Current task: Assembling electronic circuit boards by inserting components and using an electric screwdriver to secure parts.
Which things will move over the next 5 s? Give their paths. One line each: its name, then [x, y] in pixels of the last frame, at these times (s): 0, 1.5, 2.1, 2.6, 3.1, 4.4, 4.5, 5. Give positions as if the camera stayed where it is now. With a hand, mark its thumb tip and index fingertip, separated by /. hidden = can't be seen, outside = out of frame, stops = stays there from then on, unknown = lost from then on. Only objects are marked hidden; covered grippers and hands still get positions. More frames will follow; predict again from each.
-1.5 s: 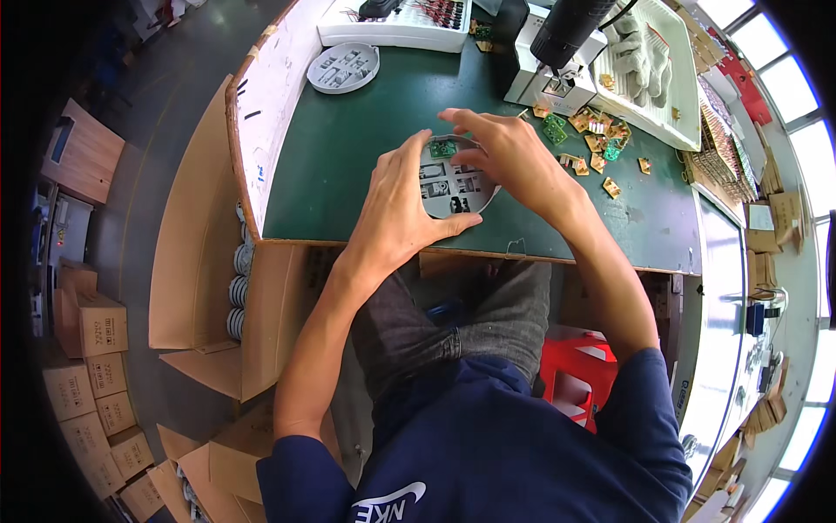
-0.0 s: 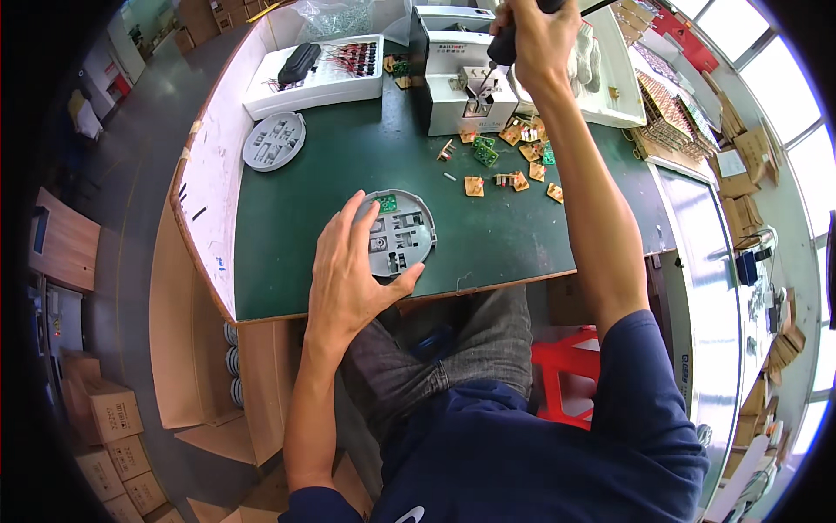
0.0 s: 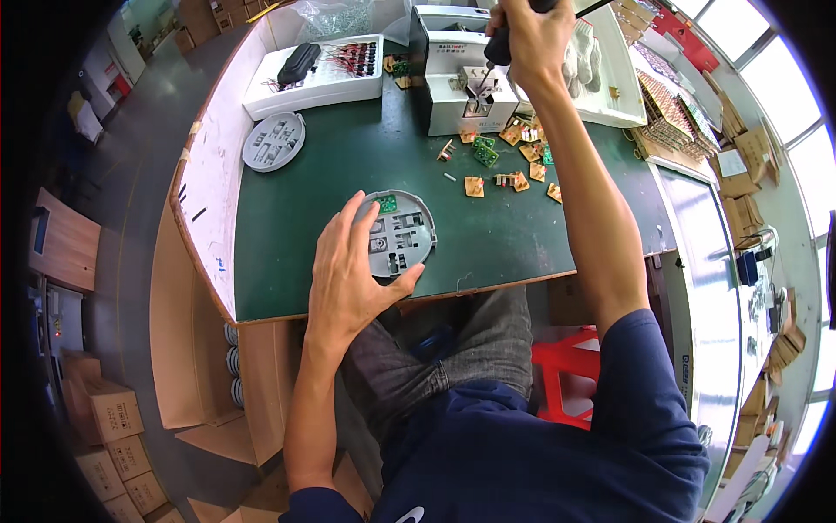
black electric screwdriver: [517, 24] [382, 110] [435, 47] outside stops
round gray plastic housing: hidden [401, 231] [388, 230] [674, 181] hidden hidden hidden hidden
round gray plastic housing: [274, 141] [274, 141] [274, 141] [274, 141] [270, 133] [333, 230] [336, 233] [332, 227]
small green circuit board: hidden hidden hidden hidden hidden [468, 210] [448, 218] [461, 214]
right hand: outside [334, 104]/[357, 97] [384, 84]/[404, 41] [675, 193]/[682, 171] [712, 238]/[717, 225] [471, 220]/[467, 194] [453, 228]/[447, 201] [472, 221]/[463, 198]

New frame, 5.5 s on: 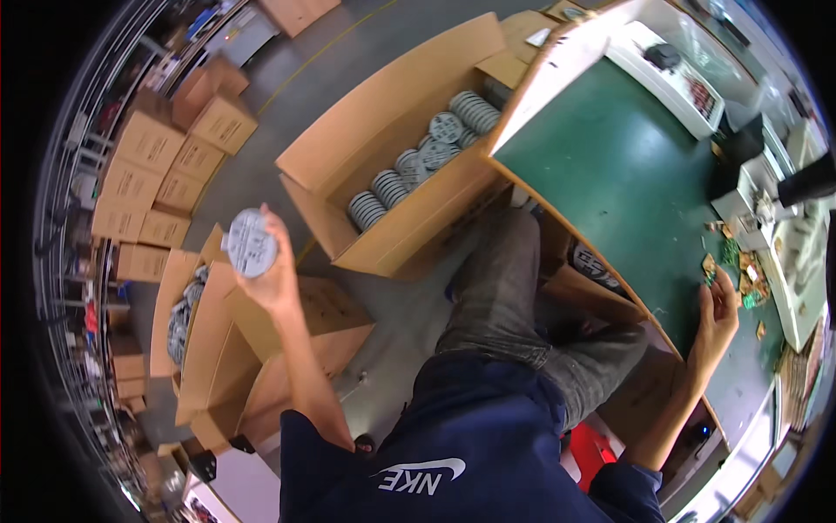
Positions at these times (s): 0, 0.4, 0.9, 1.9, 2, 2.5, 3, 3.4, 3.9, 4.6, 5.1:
round gray plastic housing: [251, 243] [233, 354] hidden hidden hidden hidden hidden hidden hidden hidden hidden
tall stack of gray round housings: hidden hidden hidden [480, 112] [481, 113] [461, 123] [452, 126] [392, 67] outside [654, 100] [626, 53]
left hand: [228, 253]/[246, 213] [226, 355]/[230, 336] [302, 151]/[317, 141] [477, 105]/[456, 102] [478, 108]/[458, 106] [455, 112]/[444, 120] [430, 122]/[441, 126] [389, 76]/[395, 65] [396, 12]/outside [601, 74]/[609, 102] [596, 61]/[575, 60]
right hand: [704, 291]/[714, 271] [701, 288]/[713, 268] [712, 283]/[723, 265] [486, 145]/[508, 112] [487, 142]/[508, 109] [478, 147]/[477, 108] [443, 138]/[430, 110] [351, 85]/[348, 62] [437, 58]/outside [652, 120]/[683, 85] [629, 35]/[645, 23]

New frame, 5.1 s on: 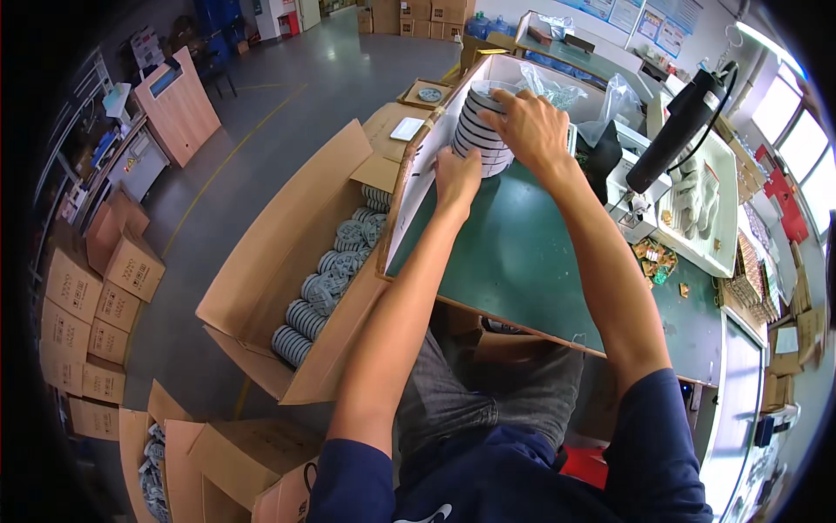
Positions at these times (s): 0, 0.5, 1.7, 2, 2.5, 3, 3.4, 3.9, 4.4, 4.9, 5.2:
small bunch of gray round housings: hidden hidden [371, 267] [360, 266] [357, 261] [359, 260] [307, 208] [448, 170] [548, 172] stops
small bunch of gray round housings: hidden hidden [326, 300] [332, 309] [316, 274] [323, 277] [323, 280] [263, 165] [494, 180] [514, 196] [498, 205]
left hand: [462, 145]/[444, 149] [465, 160]/[456, 163] [327, 307]/[319, 302] [335, 311]/[332, 311] [319, 275]/[326, 281] [323, 277]/[327, 281] [316, 282]/[322, 280] [217, 180]/[229, 170] [499, 174]/[495, 163] [483, 183]/[479, 156] [467, 214]/[468, 180]
right hand: [484, 113]/[498, 95] [471, 108]/[488, 82] [391, 269]/[377, 265] [352, 264]/[358, 255] [349, 257]/[364, 257] [352, 259]/[364, 255] [299, 204]/[309, 199] [459, 156]/[454, 159] [571, 172]/[589, 173] [547, 193]/[548, 178] [528, 189]/[532, 171]

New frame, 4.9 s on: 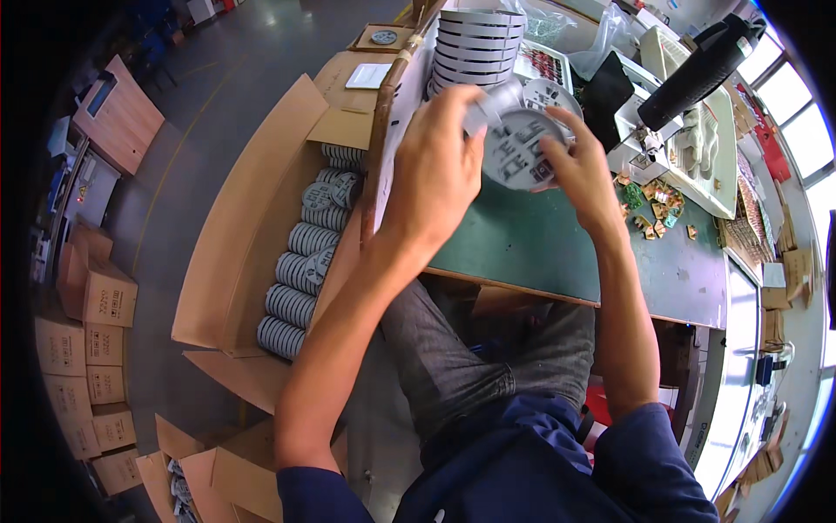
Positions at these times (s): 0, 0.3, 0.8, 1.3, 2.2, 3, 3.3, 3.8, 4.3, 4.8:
small bunch of gray round housings: [516, 139] [497, 148] hidden hidden hidden hidden hidden hidden hidden hidden
short stack of gray round housings: [322, 266] [322, 266] [322, 266] [360, 259] [350, 316] [354, 217] [369, 213] [355, 223] [381, 231] [381, 230]
left hand: [477, 126]/[467, 92] [456, 165]/[453, 123] [275, 248]/[275, 248] [330, 258]/[325, 271] [332, 306]/[338, 294] [335, 212]/[346, 213] [361, 202]/[351, 211] [356, 221]/[335, 210] [385, 236]/[369, 206] [380, 227]/[369, 197]
right hand: [550, 132]/[546, 114] [523, 128]/[524, 107] [239, 234]/[231, 225] [354, 248]/[354, 238] [379, 292]/[363, 284] [370, 298]/[357, 278] [359, 305]/[361, 291] [364, 295]/[366, 287] [376, 294]/[371, 283] [375, 292]/[359, 281]

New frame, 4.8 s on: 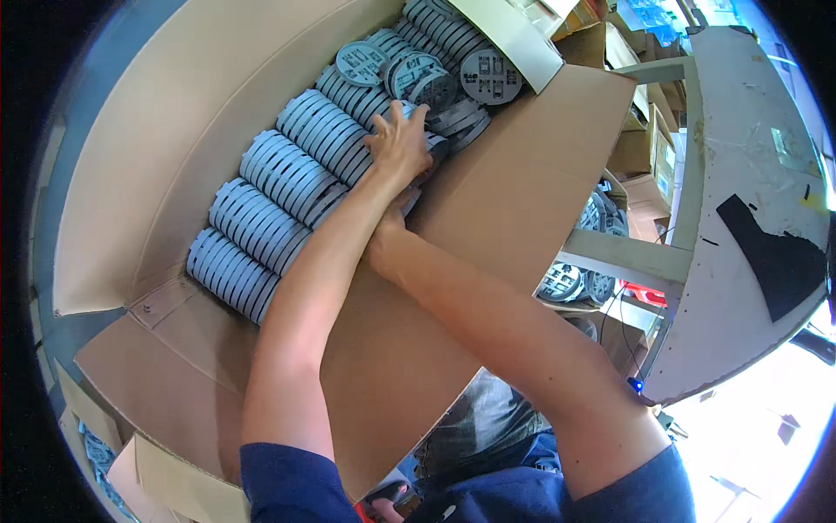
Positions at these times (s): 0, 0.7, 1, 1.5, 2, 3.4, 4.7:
short stack of gray round housings: [413, 154] [325, 127] [196, 67] [807, 316] [732, 189] [780, 301] [780, 301]
round gray plastic housing: hidden hidden hidden [763, 316] [755, 241] [773, 285] [773, 285]
round gray plastic housing: hidden hidden hidden hidden hidden [707, 367] [729, 377]
left hand: [426, 156]/[430, 107] [290, 125]/[313, 122] [138, 97]/[180, 61] unknown
right hand: [369, 233]/[350, 207] [360, 191]/[366, 186] [315, 274]/[319, 232] [768, 328]/[759, 294] [756, 231]/[768, 229] [695, 384]/[689, 361] [688, 374]/[715, 363]

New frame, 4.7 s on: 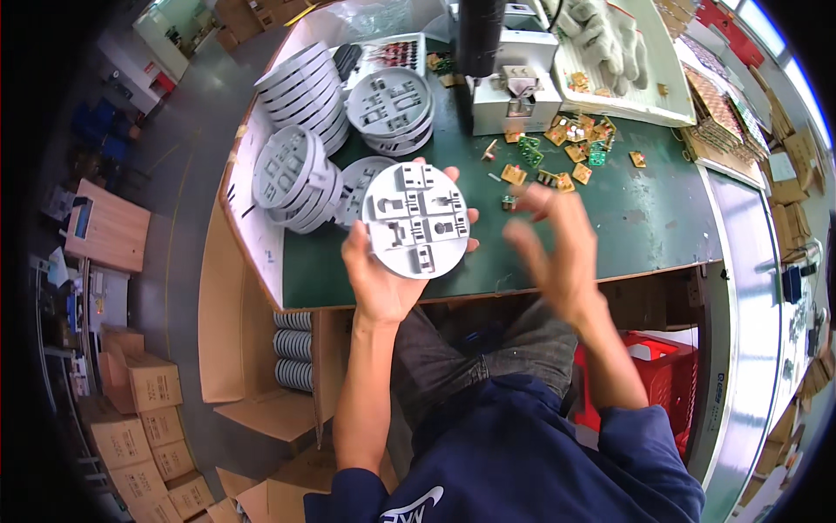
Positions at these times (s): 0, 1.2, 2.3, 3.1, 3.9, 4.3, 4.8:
round gray plastic housing: [414, 220] [475, 209] [471, 223] [471, 223] [471, 223] [471, 223] [476, 218]
small green and tan circuit board: [508, 203] [542, 169] [517, 206] [511, 222] [512, 213] [520, 211] [490, 176]
left hand: [355, 216]/[424, 160] [508, 229]/[460, 164] [490, 221]/[491, 206] [493, 227]/[495, 212] [491, 237]/[495, 221] [462, 236]/[444, 205] [510, 248]/[441, 183]
right hand: [507, 236]/[514, 195] [539, 190]/[541, 166] [518, 224]/[502, 196] [512, 240]/[499, 209] [510, 232]/[500, 199] [521, 226]/[506, 196] [495, 192]/[489, 166]

